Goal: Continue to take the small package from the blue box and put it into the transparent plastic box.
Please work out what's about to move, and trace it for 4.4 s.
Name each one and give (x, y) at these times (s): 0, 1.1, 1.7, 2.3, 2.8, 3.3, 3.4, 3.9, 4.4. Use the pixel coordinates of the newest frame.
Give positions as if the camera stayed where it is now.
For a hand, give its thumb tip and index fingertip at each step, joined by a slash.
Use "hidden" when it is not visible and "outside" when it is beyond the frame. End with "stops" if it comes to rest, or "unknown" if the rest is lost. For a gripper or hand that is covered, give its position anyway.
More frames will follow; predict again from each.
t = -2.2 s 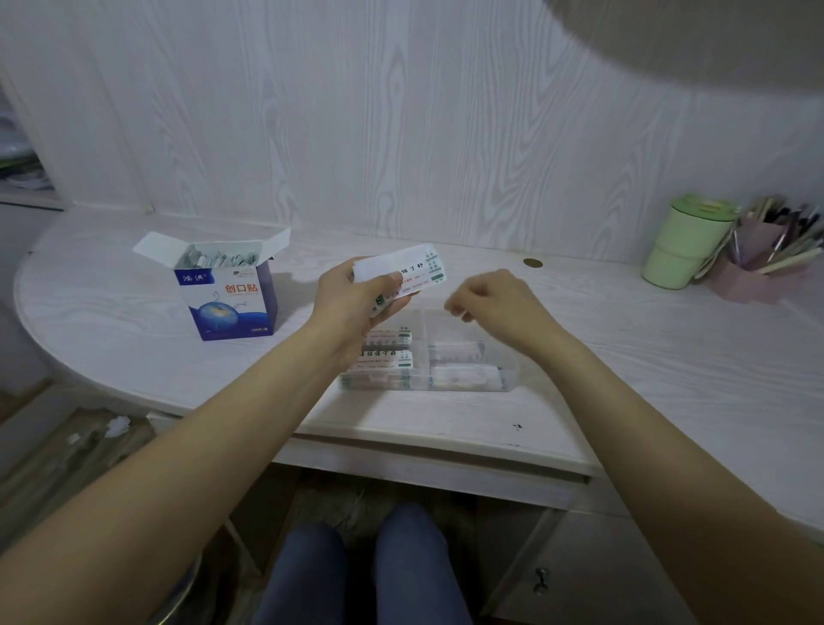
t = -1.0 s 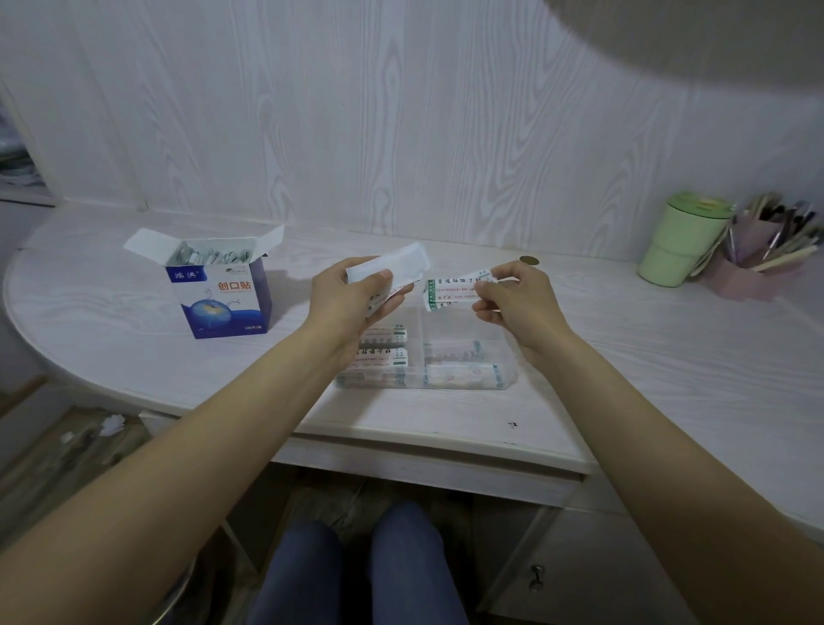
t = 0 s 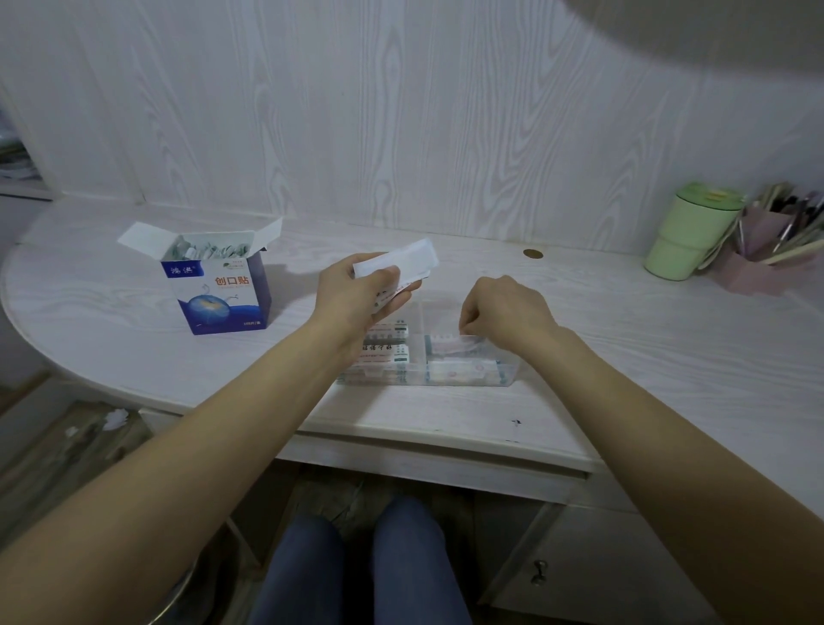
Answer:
small stack of wrapped bandages: (397, 265) (406, 273) (386, 259) (393, 263) (396, 263) (410, 285) (411, 291) (392, 280) (406, 287)
white and green wrapped bandage: hidden (424, 263) (441, 307) (455, 340) (452, 344) (458, 346) (458, 346) (458, 346) hidden
white and green wrapped bandage: hidden hidden hidden hidden hidden (427, 270) (434, 274) (481, 282) (459, 357)
left hand: (396, 274)/(395, 259) (395, 250)/(412, 261) (363, 253)/(376, 253) (373, 257)/(386, 257) (375, 257)/(389, 259) (406, 261)/(413, 265) (419, 271)/(426, 271) (390, 282)/(396, 273) (402, 287)/(408, 278)
right hand: (482, 327)/(466, 330) (434, 273)/(439, 263) (478, 258)/(477, 271) (468, 327)/(459, 328) (437, 306)/(452, 336) (447, 257)/(447, 270) (457, 264)/(457, 273) (524, 258)/(514, 279) (476, 343)/(474, 344)

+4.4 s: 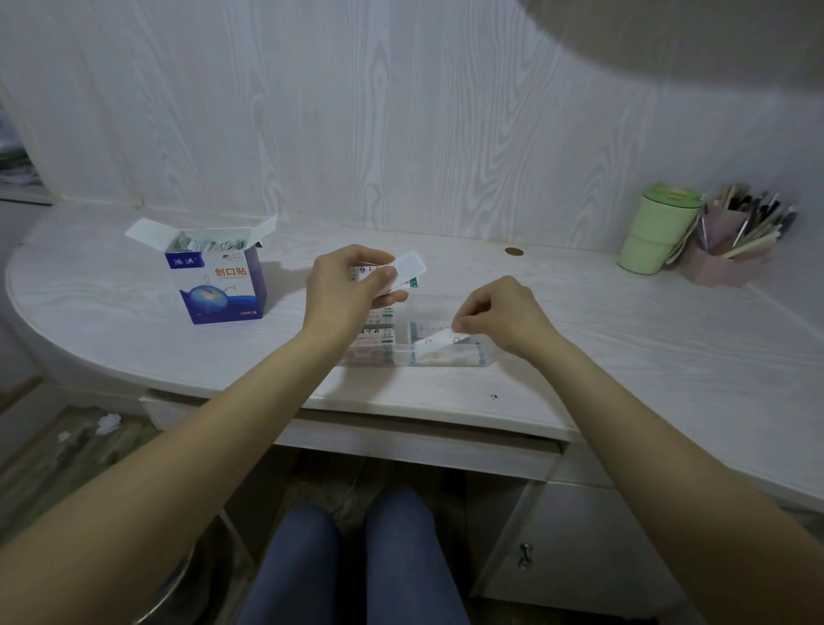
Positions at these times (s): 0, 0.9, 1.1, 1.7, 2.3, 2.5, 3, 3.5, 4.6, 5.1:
small stack of wrapped bandages: (391, 273) (396, 271) (397, 272) (403, 276) (372, 270) (380, 270) (388, 264) (390, 261) (419, 269) (420, 269)
white and green wrapped bandage: hidden hidden hidden (422, 273) (448, 272) (447, 305) (439, 325) (437, 326) (444, 327) (444, 327)
left hand: (388, 274)/(393, 265) (393, 268)/(397, 261) (395, 268)/(399, 260) (413, 274)/(419, 262) (368, 268)/(379, 260) (374, 268)/(385, 260) (384, 262)/(395, 256) (384, 257)/(397, 250) (426, 274)/(429, 255) (418, 258)/(421, 251)
right hand: (457, 326)/(455, 327) (431, 312)/(441, 344) (430, 310)/(442, 343) (439, 267)/(436, 274) (470, 261)/(468, 270) (457, 299)/(455, 299) (427, 302)/(460, 321) (421, 293)/(436, 322) (440, 277)/(448, 258) (442, 272)/(449, 272)

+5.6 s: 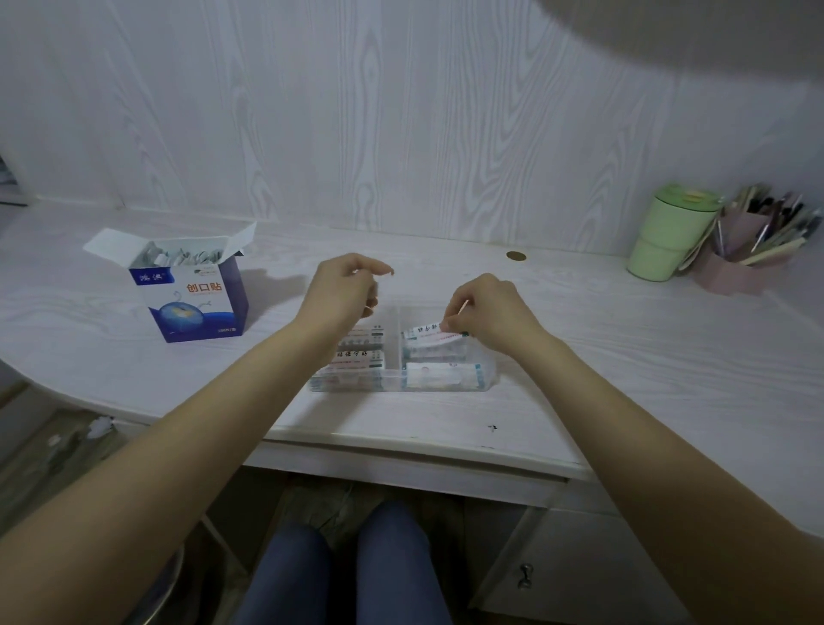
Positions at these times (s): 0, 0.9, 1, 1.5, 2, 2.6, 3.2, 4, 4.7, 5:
small stack of wrapped bandages: hidden hidden hidden (422, 278) (435, 317) (436, 337) (437, 340) (428, 343) hidden hidden
left hand: (362, 278)/(390, 272) (421, 306)/(401, 326) (415, 298)/(408, 319) (415, 262)/(426, 253) (416, 315)/(423, 308) (408, 322)/(418, 318) (402, 322)/(420, 328) (343, 262)/(351, 256) (186, 306)/(180, 235) (171, 330)/(170, 260)
right hand: (441, 325)/(446, 325) (458, 329)/(447, 328) (455, 328)/(441, 330) (437, 274)/(436, 298) (453, 316)/(455, 312) (461, 325)/(465, 307) (462, 332)/(461, 315) (400, 276)/(397, 283) (237, 252)/(232, 260) (219, 264)/(221, 263)

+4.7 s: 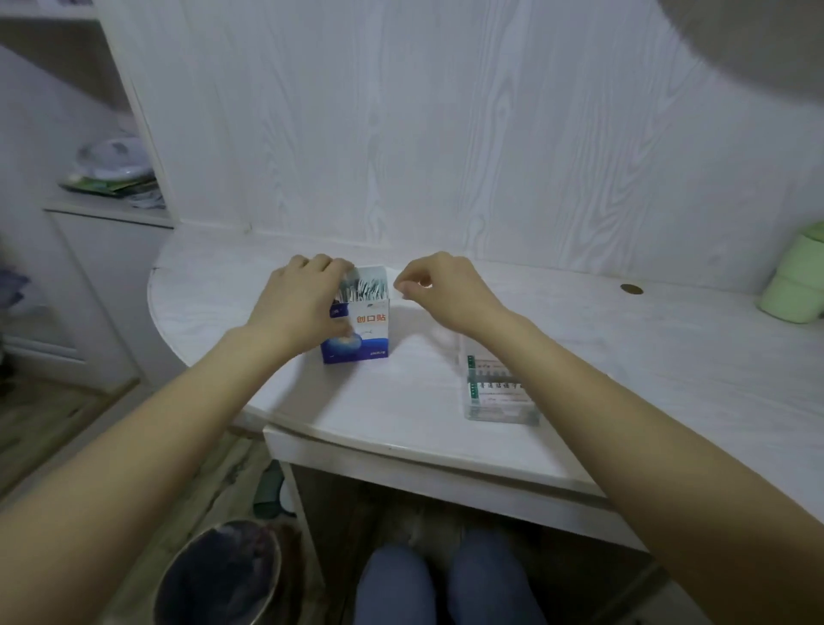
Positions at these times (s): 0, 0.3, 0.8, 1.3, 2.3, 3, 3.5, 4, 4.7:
blue and white bandage carton: (353, 316) (362, 325) (357, 330) (357, 332) (365, 324) (351, 317) stops
fanned bunch of wrapped bandages: hidden hidden hidden hidden (382, 296) (430, 297) (506, 326) (524, 320) (537, 316)
white and green wrapped bandage: hidden hidden hidden hidden hidden hidden hidden (535, 354) (598, 381)
left hand: (353, 330)/(348, 265) (349, 353)/(353, 289) (353, 364)/(353, 307) (363, 352)/(370, 300) (367, 341)/(366, 295) (387, 269)/(406, 234) (504, 314)/(515, 328) (539, 345)/(531, 317) (547, 332)/(545, 311)
right hand: (407, 283)/(397, 290) (399, 294)/(392, 293) (384, 301)/(390, 296) (385, 304)/(384, 299) (402, 280)/(400, 278) (451, 292)/(459, 287) (520, 317)/(522, 303) (550, 343)/(560, 303) (629, 369)/(619, 367)

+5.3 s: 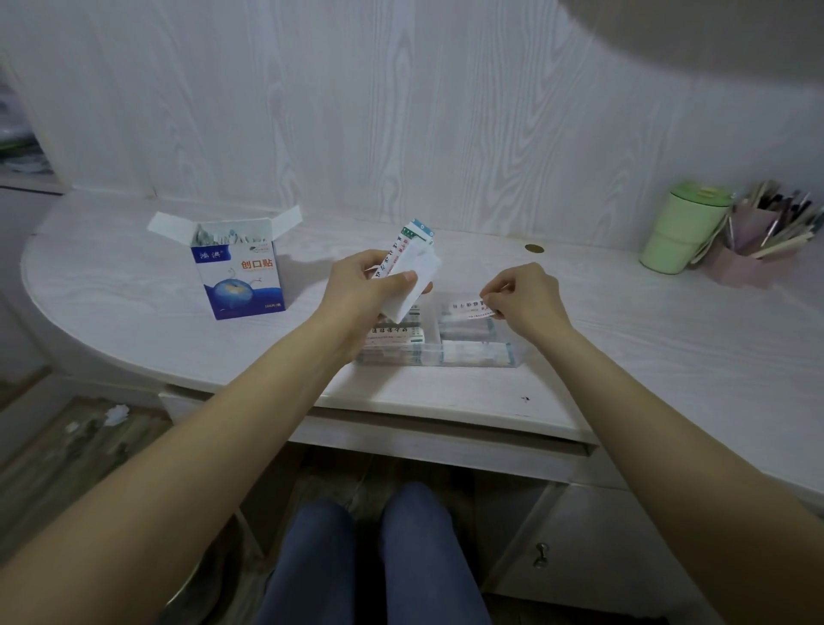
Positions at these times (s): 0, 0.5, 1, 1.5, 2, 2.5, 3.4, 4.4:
fanned bunch of wrapped bandages: (404, 263) (406, 260) (407, 259) (412, 255) (409, 251) (401, 251) (410, 236) (419, 242)
white and green wrapped bandage: (471, 309) (465, 325) (467, 329) (467, 328) (467, 328) (467, 328) (467, 328) hidden
white and green wrapped bandage: hidden hidden hidden (423, 282) (426, 284) (443, 276) (465, 283) (466, 328)
left hand: (418, 274)/(412, 255) (417, 272)/(415, 254) (418, 271)/(414, 251) (419, 258)/(423, 251) (425, 263)/(422, 248) (412, 263)/(406, 251) (419, 249)/(417, 236) (429, 259)/(424, 243)
right hand: (498, 298)/(485, 301) (483, 312)/(470, 315) (465, 312)/(462, 313) (440, 272)/(442, 267) (443, 271)/(443, 270) (465, 263)/(470, 260) (485, 284)/(475, 274) (476, 313)/(468, 318)

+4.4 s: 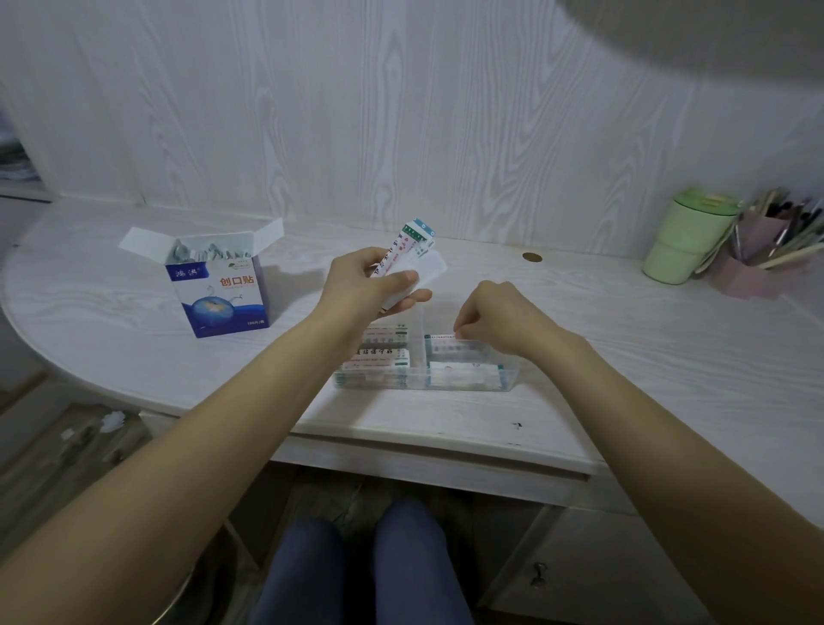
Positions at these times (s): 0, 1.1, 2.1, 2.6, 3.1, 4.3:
fanned bunch of wrapped bandages: (404, 259) (381, 254) (389, 258) (388, 260) (323, 257) (336, 267)
white and green wrapped bandage: hidden (409, 296) (455, 342) (456, 347) hidden hidden
white and green wrapped bandage: hidden hidden (402, 292) (401, 295) (383, 313) (371, 339)
left hand: (415, 277)/(410, 260) (399, 271)/(392, 255) (405, 275)/(399, 261) (404, 274)/(400, 258) (339, 281)/(334, 268) (339, 266)/(349, 270)
right hand: (467, 331)/(459, 335) (430, 282)/(429, 268) (469, 331)/(460, 331) (429, 259)/(426, 272) (406, 299)/(410, 306) (388, 273)/(388, 269)

